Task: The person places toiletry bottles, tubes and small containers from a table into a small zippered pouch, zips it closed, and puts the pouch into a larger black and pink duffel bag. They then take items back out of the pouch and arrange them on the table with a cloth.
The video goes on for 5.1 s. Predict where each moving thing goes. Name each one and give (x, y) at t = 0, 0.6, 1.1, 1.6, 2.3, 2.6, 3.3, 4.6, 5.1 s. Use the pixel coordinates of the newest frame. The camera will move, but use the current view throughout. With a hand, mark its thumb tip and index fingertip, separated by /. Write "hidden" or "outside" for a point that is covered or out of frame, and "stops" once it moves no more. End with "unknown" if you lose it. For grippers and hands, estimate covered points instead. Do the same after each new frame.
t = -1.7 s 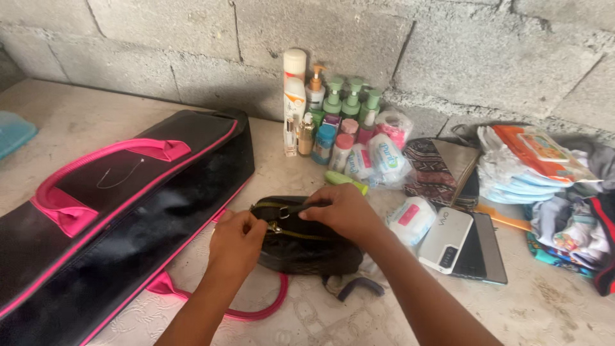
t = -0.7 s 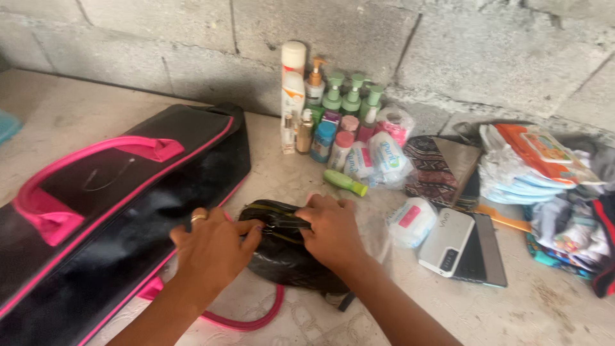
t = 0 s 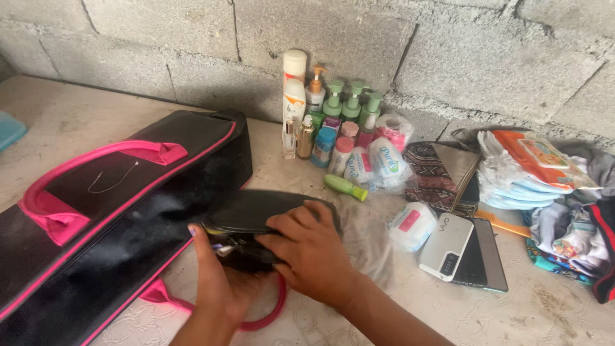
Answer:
small black zippered pouch: (261, 229) (267, 232) (263, 204) (205, 173) (165, 141) (188, 153) (149, 144) (97, 239) (68, 241)
black and pink duffel bag: (115, 223) (115, 223) (115, 223) (89, 187) (105, 191) (87, 189) (105, 202) (111, 224) (92, 222)
left hand: (193, 228)/(248, 220) (223, 221)/(226, 224) (149, 161)/(163, 172) (51, 71)/(87, 94) (81, 81)/(102, 82) (118, 120)/(139, 121) (160, 232)/(125, 206) (149, 255)/(154, 233) (203, 240)/(161, 194)
right hand: (279, 268)/(265, 242) (303, 235)/(335, 222) (313, 211)/(304, 208) (252, 182)/(250, 182) (175, 141)/(198, 159) (183, 157)/(210, 170) (183, 126)/(196, 144) (163, 182)/(170, 203) (246, 190)/(243, 187)

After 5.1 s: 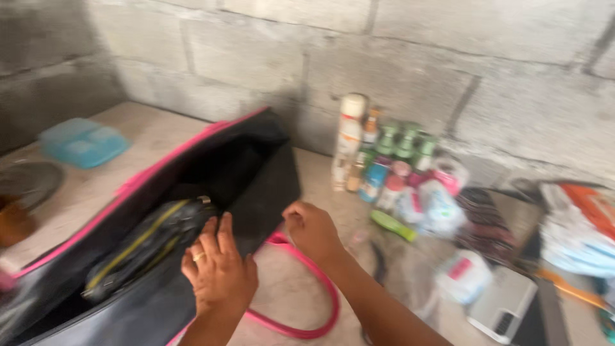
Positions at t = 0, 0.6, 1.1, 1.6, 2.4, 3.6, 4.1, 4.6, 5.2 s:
black and pink duffel bag: (159, 235) (255, 184) stops
grey cloth with navy trim: (396, 284) (397, 294) (474, 288) (463, 271) (467, 306) (423, 295) stops
patterned fabric pouch: (495, 226) (495, 226) (495, 226) (495, 226) (496, 225) (431, 236) (415, 276) (347, 242) (343, 231)
left hand: (250, 260)/(222, 215) (399, 289)/(389, 249) (485, 270)/(465, 246) (473, 277)/(452, 239) (471, 275)/(451, 263) (416, 235)/(398, 223) (371, 262)/(370, 243) (318, 226)/(311, 214) (313, 213)/(307, 199)
right hand: (291, 218)/(288, 215) (408, 299)/(407, 280) (498, 267)/(489, 257) (510, 269)/(496, 261) (518, 208)/(514, 216) (460, 278)/(462, 261) (446, 328)/(432, 323) (433, 324)/(423, 321) (344, 257)/(346, 238)

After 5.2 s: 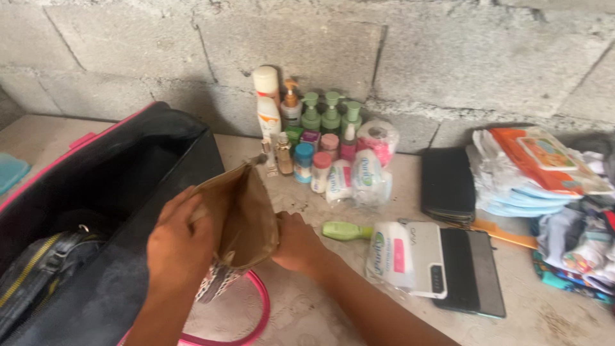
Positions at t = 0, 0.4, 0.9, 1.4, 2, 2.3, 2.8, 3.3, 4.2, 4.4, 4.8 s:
grey cloth with navy trim: (343, 275) (343, 275) (343, 275) (343, 275) (348, 287) (350, 292) (315, 239) (302, 203) (346, 288) (340, 284) (304, 294)
patterned fabric pouch: (235, 229) (241, 206) (267, 202) (251, 203) (248, 219) (246, 221) (246, 221) (246, 221) (257, 221) (254, 218) (253, 207)
small clear bottle with pink cap: (293, 230) (291, 232) (290, 175) (256, 218) (329, 242) (328, 218) (291, 193) (302, 210) (322, 242) (317, 234) (286, 220)
left hand: (201, 214)/(198, 198) (214, 191)/(215, 177) (251, 184)/(252, 169) (237, 187)/(244, 169) (281, 233)/(279, 202) (321, 246)/(312, 227) (294, 207)/(311, 210) (313, 209)/(329, 209) (300, 250)/(294, 215) (284, 231)/(284, 215) (269, 202)/(274, 187)
right hand: (264, 247)/(269, 224) (294, 235)/(291, 221) (294, 176)/(301, 165) (261, 223)/(259, 218) (356, 225)/(352, 235) (346, 230)/(342, 239) (327, 223)/(329, 203) (324, 220)/(327, 197) (348, 236)/(353, 246) (347, 232)/(348, 241) (282, 242)/(287, 230)

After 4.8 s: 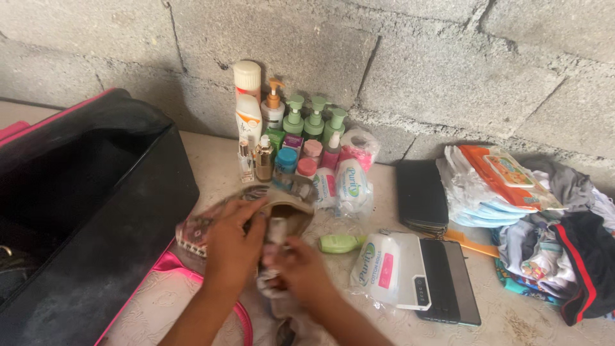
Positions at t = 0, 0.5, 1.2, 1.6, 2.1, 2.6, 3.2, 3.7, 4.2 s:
grey cloth with navy trim: (293, 317) (296, 295) (315, 281) (325, 288) (325, 305) (320, 270) (323, 284) (321, 298) (321, 298)
patterned fabric pouch: (245, 223) (241, 224) (231, 219) (236, 213) (240, 223) (219, 237) (219, 237) (219, 237) (237, 225)
small clear bottle with pink cap: (276, 235) (250, 243) stops
lime green tube: (341, 243) (341, 243) (341, 243) (329, 240) (315, 237) (302, 234) (287, 244) (315, 241) (314, 223)
left hand: (259, 217)/(264, 199) (198, 197)/(200, 183) (185, 190)/(187, 192) (200, 196)/(196, 197) (254, 226)/(249, 204) (291, 214)/(288, 212) (283, 211)/(271, 205) (300, 215)/(292, 212) (243, 212)/(242, 196)
right hand: (269, 259)/(272, 245) (301, 249)/(287, 237) (355, 242)/(344, 244) (351, 236)/(361, 217) (328, 257)/(320, 240) (353, 226)/(340, 210) (326, 236)/(321, 229) (308, 236)/(307, 226) (321, 212)/(327, 210)

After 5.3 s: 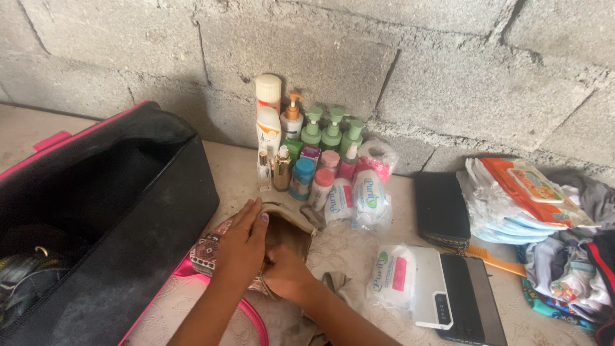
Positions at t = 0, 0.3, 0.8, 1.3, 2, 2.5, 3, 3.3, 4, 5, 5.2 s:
grey cloth with navy trim: (332, 303) (332, 303) (332, 303) (332, 303) (325, 253) (360, 250) (336, 242) (331, 260) (363, 332) stops
patterned fabric pouch: (255, 245) (262, 243) (265, 247) (253, 252) (253, 252) (253, 252) (253, 252) (253, 252) (260, 246) (259, 232) (258, 242)
white powder bottle with pink cap: (321, 188) (321, 188) (325, 186) (322, 225) (304, 217) (342, 269) (320, 227) (309, 232) (348, 260) (303, 234) (281, 225)
left hand: (264, 217)/(260, 199) (273, 220)/(265, 199) (293, 257)/(296, 244) (325, 246)/(310, 212) (292, 223)/(304, 223) (338, 250)/(348, 256) (307, 216)/(329, 217) (290, 222)/(314, 221) (309, 271)/(294, 233) (243, 205)/(236, 201) (251, 213)/(245, 209)
right hand: (266, 268)/(258, 263) (311, 231)/(303, 222) (322, 191)/(321, 168) (326, 222)/(337, 202) (351, 235)/(349, 223) (347, 221)/(346, 207) (332, 240)/(332, 210) (337, 291)/(327, 259) (371, 247)/(370, 247) (326, 234)/(332, 226) (288, 231)/(302, 212)

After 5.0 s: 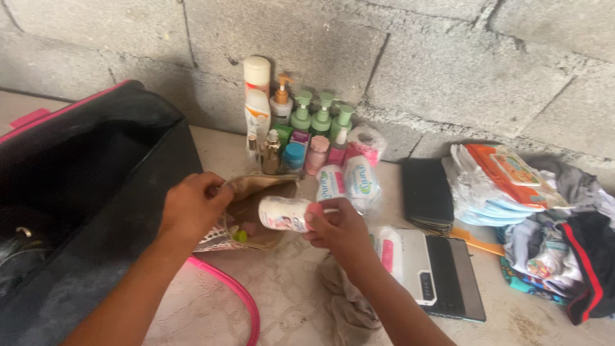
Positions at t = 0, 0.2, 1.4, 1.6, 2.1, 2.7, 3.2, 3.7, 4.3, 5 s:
grey cloth with navy trim: (348, 303) (348, 303) (341, 268) (350, 287) (334, 262) (334, 299) (334, 299) (334, 299) (334, 299) (333, 271)
patterned fabric pouch: (245, 213) (244, 223) (257, 234) (257, 234) (257, 234) (257, 234) (218, 230) (240, 231) (269, 216) (277, 221)
white powder bottle with pink cap: (289, 214) (267, 207) hidden hidden hidden hidden hidden hidden hidden hidden
blue powder bottle: (292, 160) (292, 160) (300, 154) (295, 168) (316, 215) (333, 255) (326, 240) (283, 209) hidden hidden
left hand: (228, 189)/(221, 185) (236, 196)/(230, 192) (303, 163)/(295, 141) (299, 173)/(281, 153) (324, 207)/(307, 200) (341, 221)/(319, 209) (249, 238)/(258, 218) (243, 226)/(255, 185) (269, 208)/(292, 178) (290, 219)/(296, 207)
right hand: (312, 215)/(318, 208) (274, 214)/(287, 195) (334, 285)/(337, 267) (342, 253)/(347, 240) (337, 195)/(332, 193) (341, 252)/(337, 209) (315, 221)/(337, 204) (284, 213)/(300, 194) (294, 212)/(296, 197) (333, 276)/(342, 249)

